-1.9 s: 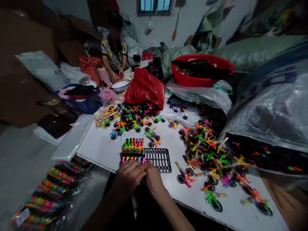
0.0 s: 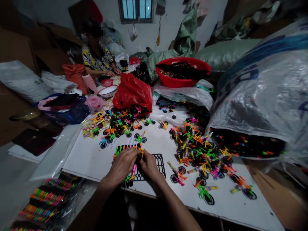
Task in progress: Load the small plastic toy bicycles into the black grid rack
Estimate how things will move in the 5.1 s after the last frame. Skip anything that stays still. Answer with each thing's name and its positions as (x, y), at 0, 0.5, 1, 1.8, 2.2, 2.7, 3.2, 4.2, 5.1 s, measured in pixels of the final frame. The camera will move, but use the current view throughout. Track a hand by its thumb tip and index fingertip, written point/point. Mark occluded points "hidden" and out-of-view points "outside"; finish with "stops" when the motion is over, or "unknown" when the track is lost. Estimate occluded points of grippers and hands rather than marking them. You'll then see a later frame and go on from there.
green toy bicycle: (140, 138) (140, 138) (144, 136) (142, 173) (139, 168) (141, 169) (139, 172) hidden hidden
orange and pink toy bicycle: (178, 176) (178, 176) (178, 176) (178, 176) (178, 176) (178, 176) (178, 176) (153, 141) (154, 152)
left hand: (136, 156)/(143, 154) (139, 156)/(142, 156) (141, 159)/(142, 159) (140, 154)/(140, 154) (140, 154)/(141, 154) (118, 152)/(117, 145) (112, 159)/(114, 151) (140, 158)/(145, 158) (141, 158)/(147, 158)
right hand: (142, 160)/(139, 157) (141, 160)/(139, 159) (149, 137)/(148, 138) (142, 179)/(140, 178) (140, 176)/(138, 176) (148, 167)/(145, 161) (156, 166)/(155, 161) (156, 151)/(152, 151) (147, 158)/(147, 159)

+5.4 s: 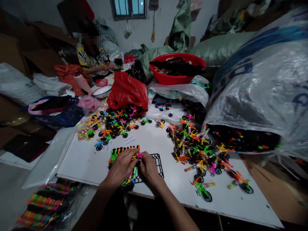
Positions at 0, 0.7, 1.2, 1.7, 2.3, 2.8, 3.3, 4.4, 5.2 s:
black grid rack: (137, 168) (138, 170) (139, 169) (139, 171) (139, 169) (138, 170) (136, 159) (138, 166) (138, 166)
yellow toy bicycle: (160, 124) (160, 124) (154, 132) (153, 137) (155, 136) (151, 136) (146, 161) (139, 171) (139, 171)
left hand: (138, 157)/(141, 150) (140, 158)/(142, 160) (139, 159)/(142, 159) (140, 161)/(143, 159) (139, 160)/(142, 159) (136, 160)/(141, 158) (135, 162)/(139, 156) (107, 167)/(110, 161) (125, 198)/(126, 199)
right hand: (141, 161)/(138, 158) (148, 142)/(149, 141) (153, 141)/(152, 141) (158, 143)/(157, 141) (138, 161)/(138, 160) (156, 137)/(157, 138) (141, 169)/(140, 169) (171, 130)/(168, 129) (146, 176)/(146, 172)

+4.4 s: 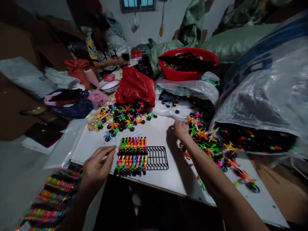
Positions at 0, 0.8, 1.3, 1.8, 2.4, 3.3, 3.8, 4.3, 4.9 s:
black grid rack: (144, 158) (144, 158) (144, 158) (144, 158) (145, 160) (141, 156) (141, 155) (140, 154) (142, 164)
orange and pink toy bicycle: (178, 126) (178, 126) (178, 126) (178, 126) (178, 126) (159, 156) (149, 144) (148, 142) hidden
yellow toy bicycle: hidden (180, 126) (180, 126) (180, 126) (180, 126) (180, 126) (180, 126) (180, 126) (167, 129)
left hand: (117, 156)/(119, 151) (133, 185)/(133, 186) (138, 175)/(141, 173) (142, 180)/(142, 178) (142, 171)/(149, 166) (139, 169)/(144, 165) (145, 144)/(148, 144) (148, 146)/(150, 141) (150, 156)/(153, 155)
right hand: (176, 126)/(174, 125) (152, 167)/(152, 164) (143, 174)/(144, 173) (142, 178)/(145, 177) (159, 148)/(157, 147) (150, 162)/(148, 161) (147, 147)/(144, 147) (148, 148)/(145, 144) (176, 128)/(175, 125)

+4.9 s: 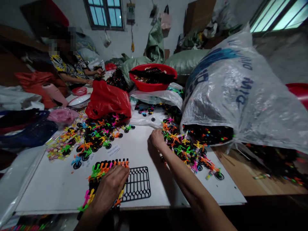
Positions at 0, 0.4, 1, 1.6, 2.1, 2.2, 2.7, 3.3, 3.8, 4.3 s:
black grid rack: (121, 185) (119, 182) (114, 177) (113, 180) (115, 180) (116, 180) (117, 179) (116, 178) (118, 179) (116, 173)
yellow toy bicycle: (146, 138) (138, 142) (134, 171) (121, 180) (121, 182) (121, 183) hidden hidden hidden hidden
green toy bicycle: hidden hidden hidden hidden (156, 135) (140, 148) (136, 149) (127, 163) (127, 158) (122, 153)
left hand: (127, 173)/(131, 171) (124, 170)/(128, 169) (117, 169)/(120, 164) (119, 193)/(124, 186) (120, 169)/(123, 162) (123, 163)/(125, 162) (123, 163)/(126, 161) (128, 165)/(129, 157) (128, 166)/(129, 166) (124, 161)/(125, 161)
right hand: (153, 136)/(153, 133) (142, 146)/(142, 144) (127, 182)/(127, 181) (125, 190)/(123, 188) (155, 144)/(152, 143) (146, 155)/(142, 155) (138, 155)/(139, 155) (130, 168)/(126, 163) (153, 155)/(148, 152) (167, 141)/(165, 141)

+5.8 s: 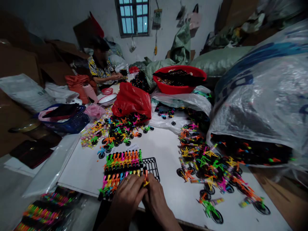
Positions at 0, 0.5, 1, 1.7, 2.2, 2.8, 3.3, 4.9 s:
black grid rack: (132, 173) (134, 175) (135, 178) (131, 179) (132, 177) (135, 180) (132, 173) (130, 173)
green toy bicycle: (140, 156) (142, 158) (144, 161) hidden hidden hidden hidden hidden
yellow toy bicycle: hidden hidden hidden (154, 162) (146, 162) (148, 162) (144, 154) (141, 155)
orange toy bicycle: hidden hidden hidden (175, 143) (175, 143) (175, 143) (165, 147) hidden
right hand: (146, 185)/(141, 182) (217, 174)/(215, 188) (196, 148)/(193, 150) (149, 165)/(148, 165) (147, 170)/(144, 167) (152, 173)/(149, 172) (169, 152)/(168, 151) unknown

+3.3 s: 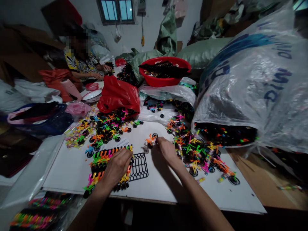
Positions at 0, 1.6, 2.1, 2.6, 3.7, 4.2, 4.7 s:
left hand: (131, 157)/(134, 156) (137, 174)/(136, 174) unknown

